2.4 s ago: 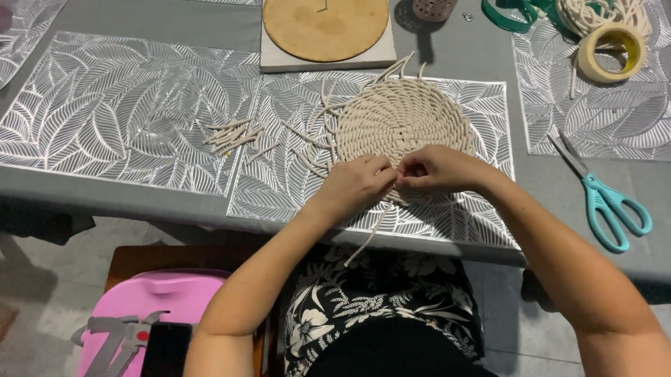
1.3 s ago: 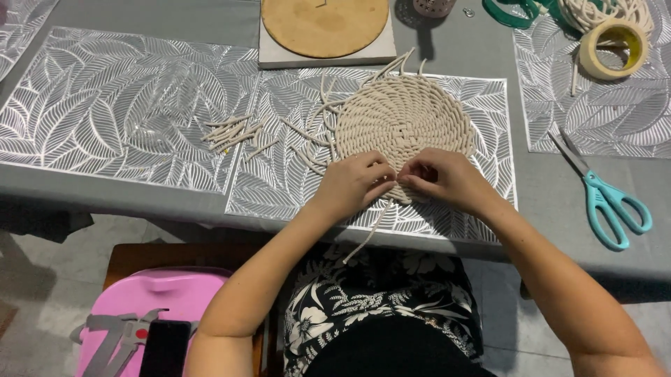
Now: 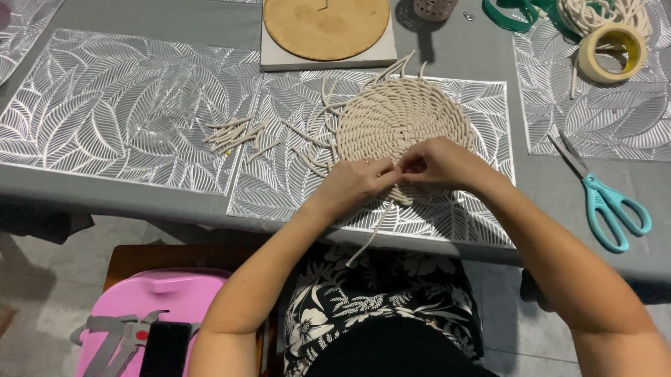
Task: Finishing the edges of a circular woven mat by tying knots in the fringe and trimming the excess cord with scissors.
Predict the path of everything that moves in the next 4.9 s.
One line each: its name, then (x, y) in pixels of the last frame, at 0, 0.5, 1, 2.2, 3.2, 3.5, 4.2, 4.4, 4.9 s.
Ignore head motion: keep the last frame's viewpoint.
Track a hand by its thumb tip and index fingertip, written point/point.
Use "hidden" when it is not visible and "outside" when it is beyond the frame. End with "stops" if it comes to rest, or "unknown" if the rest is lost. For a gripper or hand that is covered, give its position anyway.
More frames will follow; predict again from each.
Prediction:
left hand: (392, 182)/(390, 180) (393, 186)/(389, 179) (395, 180)/(390, 171) (392, 170)/(390, 170) (393, 175)/(392, 170) (389, 179)/(386, 174) (392, 174)/(385, 167) (391, 175)/(392, 165) (410, 219)/(407, 166)
right hand: (402, 184)/(402, 179) (403, 188)/(404, 181) (403, 182)/(402, 175) (402, 178)/(403, 172) (406, 179)/(406, 171) (402, 179)/(401, 172) (398, 179)/(403, 175) (402, 176)/(403, 170) (418, 214)/(410, 171)

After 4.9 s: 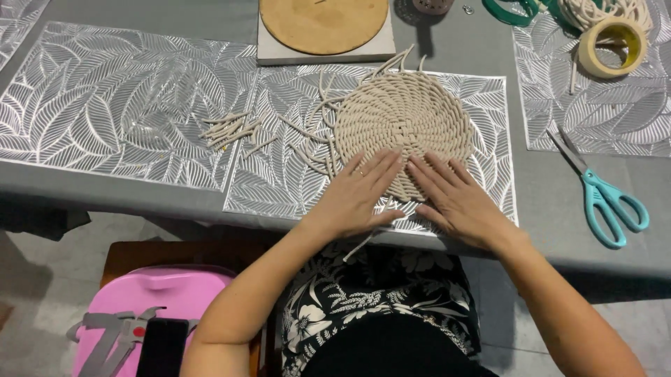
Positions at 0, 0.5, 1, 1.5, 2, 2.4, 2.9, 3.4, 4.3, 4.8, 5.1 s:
turquoise-handled scissors: (596, 186) (593, 180) (607, 190) (447, 263) (413, 247) (414, 244) (592, 176) (590, 187) stops
left hand: (406, 216)/(404, 163) (386, 233)/(366, 221) (378, 239)/(373, 244) (383, 237)/(392, 241) (387, 236)/(393, 241) (389, 238)/(395, 241) (297, 121)/(295, 105) (352, 124)/(347, 103) (406, 162)/(398, 128) (402, 199)/(395, 194) (402, 198)/(393, 192)
right hand: (414, 212)/(407, 168) (599, 209)/(595, 190) (617, 230)/(622, 179) (444, 279)/(464, 288) (402, 255)/(423, 268) (404, 254)/(420, 263) (585, 192)/(599, 173) (455, 133)/(466, 99) (432, 164)/(423, 135) (427, 205)/(418, 204) (411, 203)/(412, 200)

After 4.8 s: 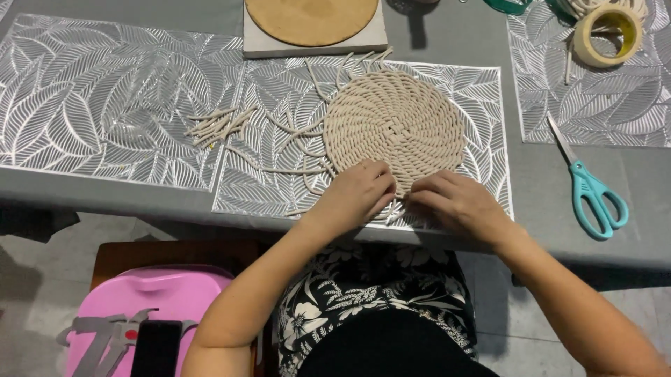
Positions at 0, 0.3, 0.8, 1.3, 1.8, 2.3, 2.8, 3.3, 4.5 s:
left hand: (395, 195)/(388, 190) (395, 194)/(387, 188) (393, 197)/(387, 191) (392, 194)/(390, 185) (400, 197)/(393, 179) (388, 189)/(384, 187) (391, 185)/(388, 184) (393, 192)/(388, 187) (388, 184)/(386, 177)
right hand: (421, 201)/(412, 200) (405, 199)/(406, 196) (405, 190)/(408, 184) (399, 199)/(394, 191) (404, 201)/(408, 192) (396, 198)/(403, 191) (401, 193)/(405, 189) (399, 197)/(402, 186) (397, 192)/(403, 184)

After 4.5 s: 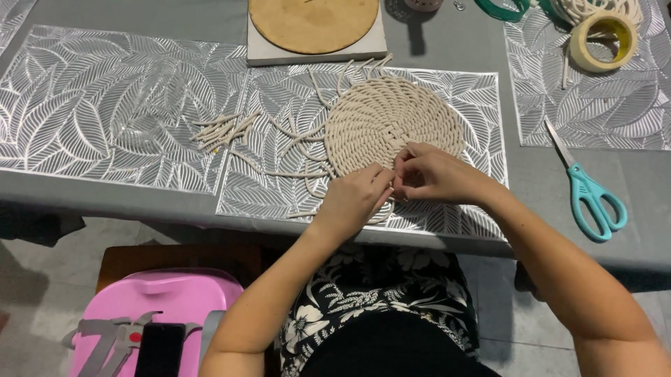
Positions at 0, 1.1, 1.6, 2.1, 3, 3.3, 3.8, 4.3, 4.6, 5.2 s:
left hand: (389, 189)/(386, 183) (390, 191)/(386, 187) (386, 190)/(382, 186) (384, 180)/(385, 181) (391, 188)/(384, 182) (385, 189)/(382, 185) (383, 181)/(386, 177) (394, 209)/(394, 182) (391, 222)/(374, 197) (370, 233)/(361, 220)
right hand: (398, 197)/(403, 190) (398, 191)/(403, 186) (393, 193)/(402, 187) (397, 185)/(401, 180) (400, 183)/(402, 179) (392, 191)/(398, 182) (395, 189)/(401, 183) (420, 191)/(418, 185) (564, 190)/(567, 170) (603, 217)/(607, 176)

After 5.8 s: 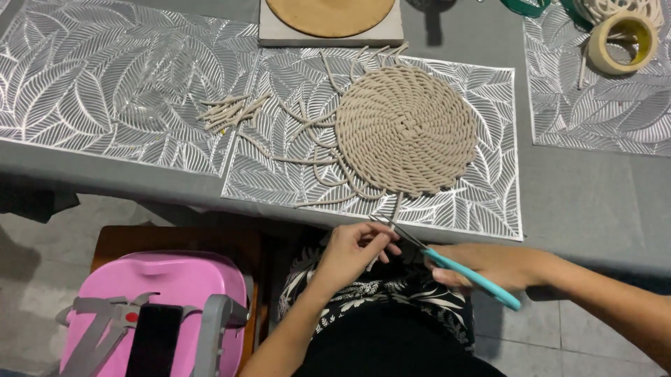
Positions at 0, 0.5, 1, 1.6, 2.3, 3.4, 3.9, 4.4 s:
turquoise-handled scissors: (440, 260) (425, 246) (600, 180) (605, 183) stops
left hand: (388, 237)/(396, 236) (389, 228)/(395, 235) (335, 144)/(337, 132) (387, 189)/(391, 176) (411, 185)/(402, 178) (409, 186)/(404, 178) (416, 188)/(407, 175) (413, 176)/(412, 173)
right hand: (440, 267)/(428, 270) (416, 255)/(441, 268) (604, 204)/(611, 169) (455, 185)/(440, 179) (418, 191)/(420, 183) (420, 188)/(418, 183) (424, 187)/(426, 179) (420, 181)/(417, 171)

